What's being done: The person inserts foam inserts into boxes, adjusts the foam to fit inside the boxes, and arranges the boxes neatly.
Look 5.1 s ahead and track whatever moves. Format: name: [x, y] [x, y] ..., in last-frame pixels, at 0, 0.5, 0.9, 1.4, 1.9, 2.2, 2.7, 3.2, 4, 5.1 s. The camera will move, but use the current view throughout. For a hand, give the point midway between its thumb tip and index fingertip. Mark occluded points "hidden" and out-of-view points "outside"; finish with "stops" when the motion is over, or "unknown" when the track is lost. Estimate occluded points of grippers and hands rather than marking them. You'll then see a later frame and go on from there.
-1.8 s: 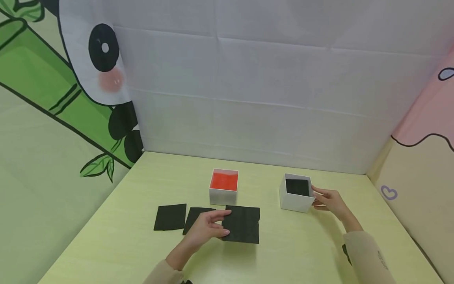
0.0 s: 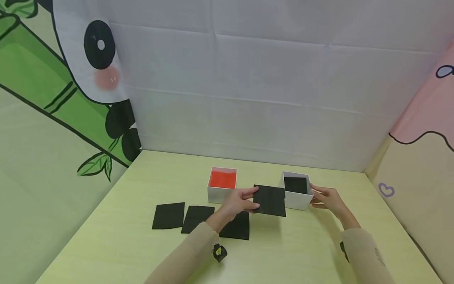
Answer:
black foam sheet: [270, 200] [277, 191] [281, 187] [285, 184] [290, 180] [292, 180] [297, 180] stops
left hand: [253, 195] [260, 187] [265, 183] [269, 179] [275, 175] [278, 174] [281, 174] [282, 178] [283, 182] [292, 188]

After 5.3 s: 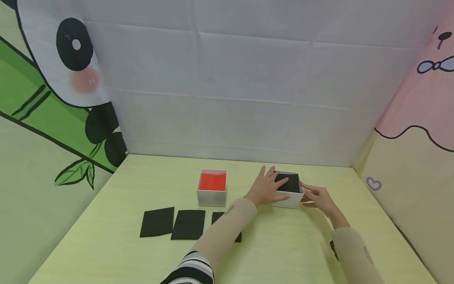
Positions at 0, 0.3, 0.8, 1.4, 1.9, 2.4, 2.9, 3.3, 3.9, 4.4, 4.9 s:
left hand: [282, 187] [283, 188] [287, 189] [292, 187] [291, 188] [291, 186] [288, 186] [283, 191] [275, 196] unknown

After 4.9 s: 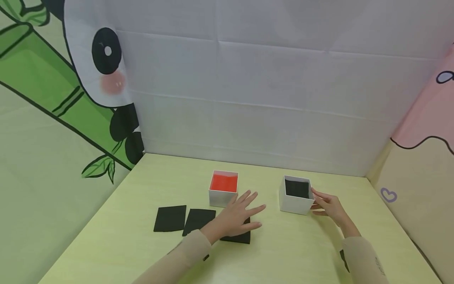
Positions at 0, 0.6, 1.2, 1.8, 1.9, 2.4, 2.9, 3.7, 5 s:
black foam sheet: [238, 234] [238, 234] [236, 229] [236, 226] [236, 227] [243, 226] [248, 220] [262, 216] [282, 188]
left hand: [257, 215] [243, 227] [234, 233] [233, 228] [232, 226] [232, 219] [236, 217] [247, 210] [264, 188]

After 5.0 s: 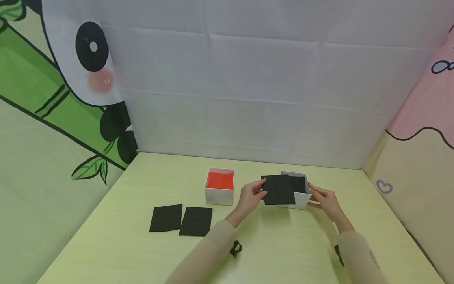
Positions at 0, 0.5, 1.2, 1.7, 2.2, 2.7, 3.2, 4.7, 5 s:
black foam sheet: [278, 189] [285, 182] [288, 177] [291, 179] [294, 181] [294, 182] [295, 183] stops
left hand: [261, 185] [269, 177] [273, 172] [275, 171] [278, 174] [278, 180] [282, 184] [296, 187] unknown

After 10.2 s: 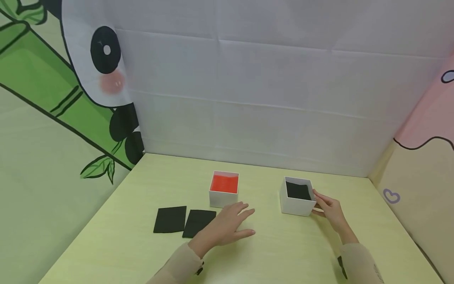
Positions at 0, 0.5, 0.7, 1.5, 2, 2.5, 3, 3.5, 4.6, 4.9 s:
black foam sheet: [198, 222] [198, 222] [198, 222] [198, 222] [200, 224] [200, 224] [200, 223] [202, 223] [212, 227] [218, 226]
left hand: [247, 221] [229, 228] [223, 228] [201, 229] [197, 226] [196, 224] [196, 222] [196, 220] [204, 215] [209, 214]

